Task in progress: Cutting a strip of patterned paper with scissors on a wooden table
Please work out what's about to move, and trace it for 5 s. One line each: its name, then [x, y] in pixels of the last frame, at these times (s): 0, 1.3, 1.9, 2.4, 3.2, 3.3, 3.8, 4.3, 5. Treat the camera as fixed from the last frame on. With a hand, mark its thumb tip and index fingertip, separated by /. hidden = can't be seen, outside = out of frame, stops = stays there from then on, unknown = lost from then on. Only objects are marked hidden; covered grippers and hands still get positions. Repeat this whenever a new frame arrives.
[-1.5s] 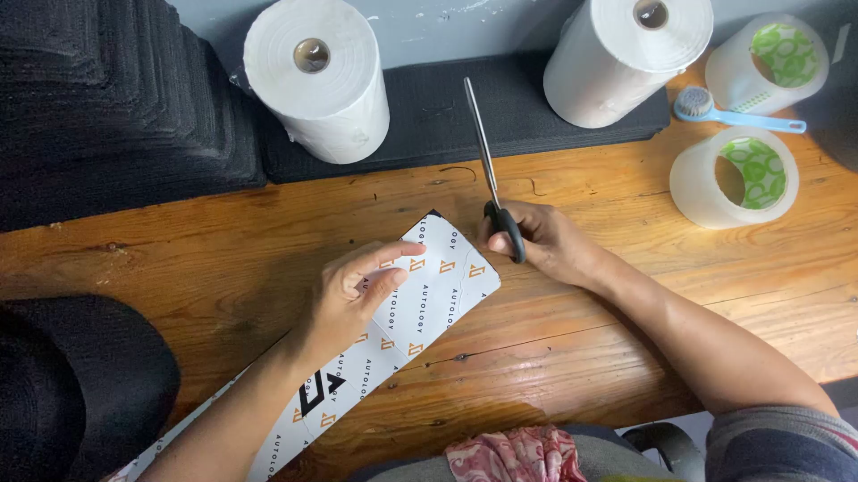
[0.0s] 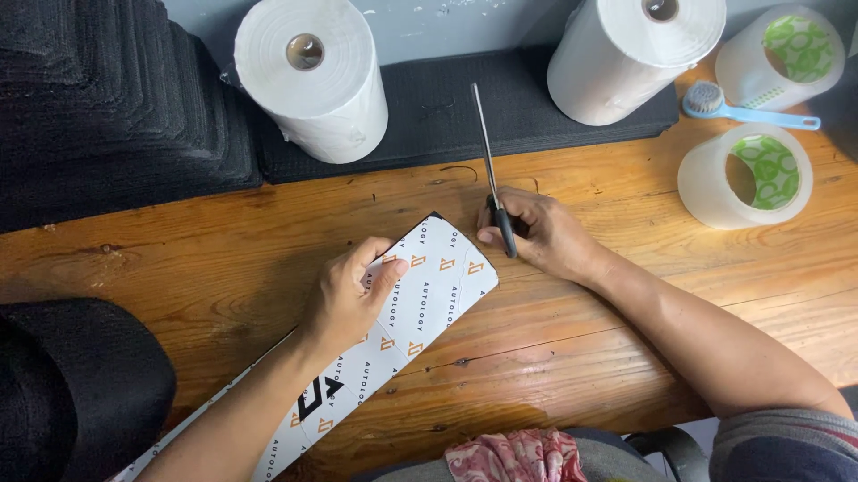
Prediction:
black-handled scissors: [496, 201] [484, 234] [481, 234] [481, 232] [478, 232] stops
right hand: [475, 233]/[487, 232] [507, 288]/[525, 245] [505, 282]/[520, 241] [505, 280]/[522, 242] [508, 281]/[513, 237] [507, 281]/[520, 243] [503, 281]/[523, 241] [503, 273]/[523, 240] [501, 273]/[522, 240]

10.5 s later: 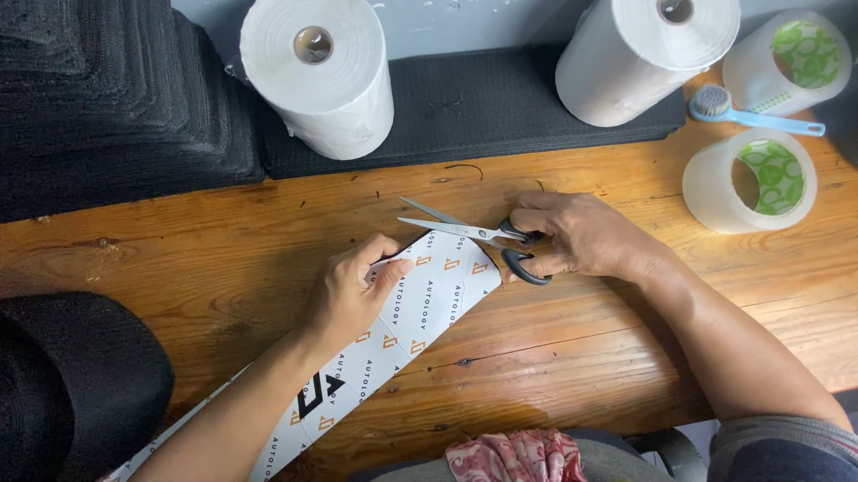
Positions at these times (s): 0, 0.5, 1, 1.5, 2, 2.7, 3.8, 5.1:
right hand: [511, 269]/[523, 242] [508, 269]/[525, 244] [503, 271]/[526, 245] [501, 270]/[526, 243] [503, 265]/[517, 244] [512, 286]/[526, 250] [509, 288]/[524, 252] [511, 275]/[525, 243]

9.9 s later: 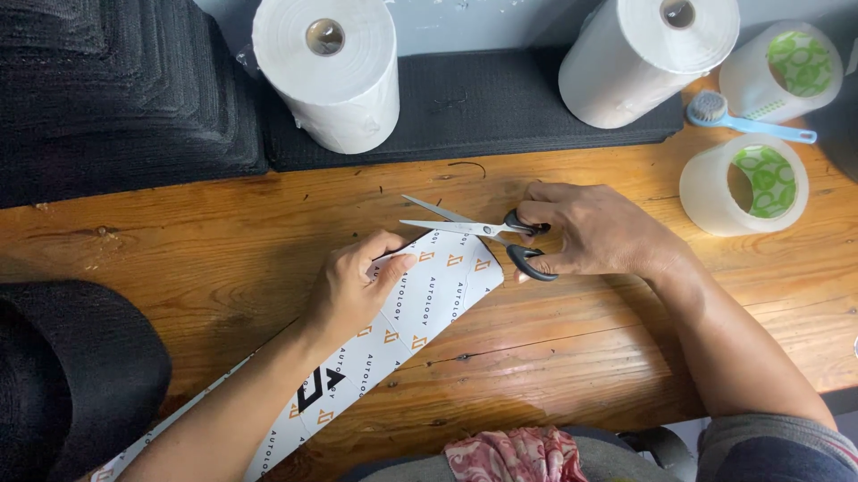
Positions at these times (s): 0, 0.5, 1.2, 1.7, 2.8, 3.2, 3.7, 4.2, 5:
black-handled scissors: [487, 229] [486, 228] [487, 228] [487, 226] [505, 195] [510, 194] [508, 193] [512, 191] [503, 176]
left hand: [408, 256]/[408, 254] [407, 255]/[407, 255] [408, 255]/[406, 255] [406, 255]/[405, 255] [408, 260]/[395, 262] [405, 261]/[390, 263] [401, 252]/[394, 257] [397, 244]/[389, 250] [393, 243]/[383, 250]
right hand: [519, 271]/[534, 239] [520, 266]/[533, 236] [521, 267]/[540, 236] [518, 264]/[536, 232] [504, 240]/[531, 221] [503, 235]/[534, 214] [509, 228]/[533, 208] [511, 226]/[534, 205] [508, 207]/[530, 191]

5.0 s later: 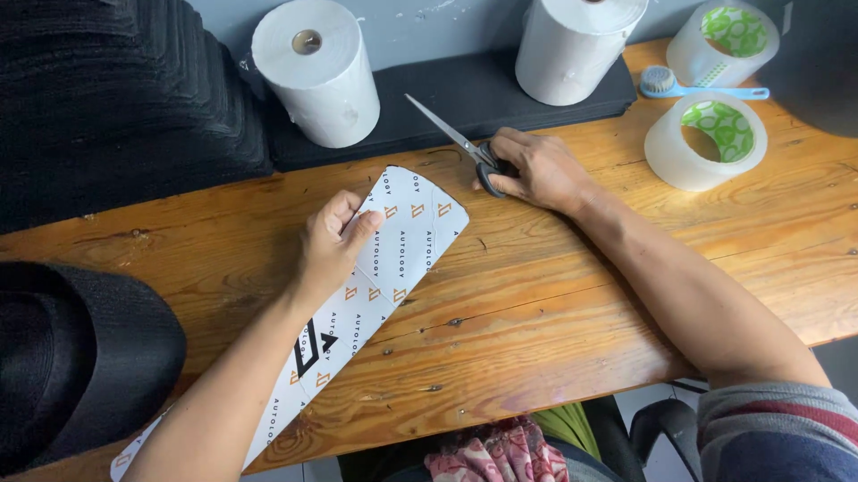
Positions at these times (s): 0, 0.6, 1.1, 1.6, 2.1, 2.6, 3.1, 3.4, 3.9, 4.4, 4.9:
white patterned paper strip: [338, 321] [342, 315] [340, 312] [344, 307] [340, 305] [318, 294] stops
black-handled scissors: [472, 151] [495, 164] [464, 167] [451, 182] [454, 178] [459, 183] [458, 200] stops
left hand: [377, 213]/[369, 223] [382, 212]/[371, 222] [373, 211]/[364, 224] [370, 212]/[366, 217] [384, 223]/[361, 214] [350, 202]/[325, 197] [352, 201]/[329, 195] [347, 197]/[330, 195] stops
right hand: [480, 179]/[498, 163] [472, 185]/[473, 181] [470, 195]/[484, 196] [457, 213]/[475, 210] [459, 209]/[476, 208] [454, 214]/[478, 220] [462, 237]/[486, 237] [466, 242]/[493, 236] [467, 247]/[495, 228] [465, 242]/[496, 228] [464, 239]/[494, 230]

